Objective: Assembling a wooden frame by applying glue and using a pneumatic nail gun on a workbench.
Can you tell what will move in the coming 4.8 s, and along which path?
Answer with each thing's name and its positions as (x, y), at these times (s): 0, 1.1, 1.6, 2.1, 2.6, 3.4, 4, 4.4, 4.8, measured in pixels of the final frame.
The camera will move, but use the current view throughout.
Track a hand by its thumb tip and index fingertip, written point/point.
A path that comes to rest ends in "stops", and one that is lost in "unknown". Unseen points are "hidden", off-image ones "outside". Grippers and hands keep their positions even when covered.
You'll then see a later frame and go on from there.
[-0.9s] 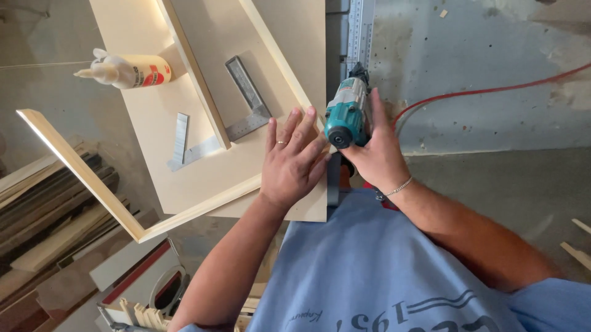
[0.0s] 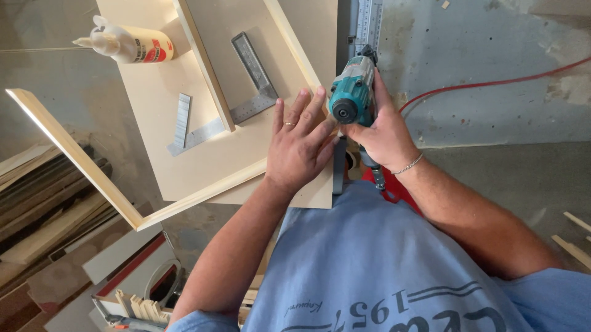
teal and silver pneumatic nail gun: (355, 88) (442, 91) (419, 120) (378, 97) (382, 98) (454, 108) (432, 107) (426, 103) (424, 103)
right hand: (331, 118)/(371, 66) (427, 113)/(438, 114) (400, 147)/(431, 87) (345, 132)/(408, 74) (350, 127)/(414, 69) (445, 127)/(439, 137) (433, 122)/(432, 142) (429, 117)/(414, 134) (428, 114)/(412, 134)

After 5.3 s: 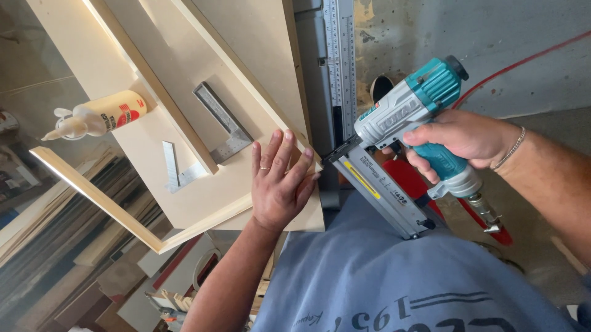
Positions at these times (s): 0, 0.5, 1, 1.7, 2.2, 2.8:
right hand: (406, 138)/(406, 157) (405, 138)/(390, 155) (411, 138)/(412, 157) (403, 136)/(413, 157) (403, 135)/(399, 154) (404, 134)/(393, 148)

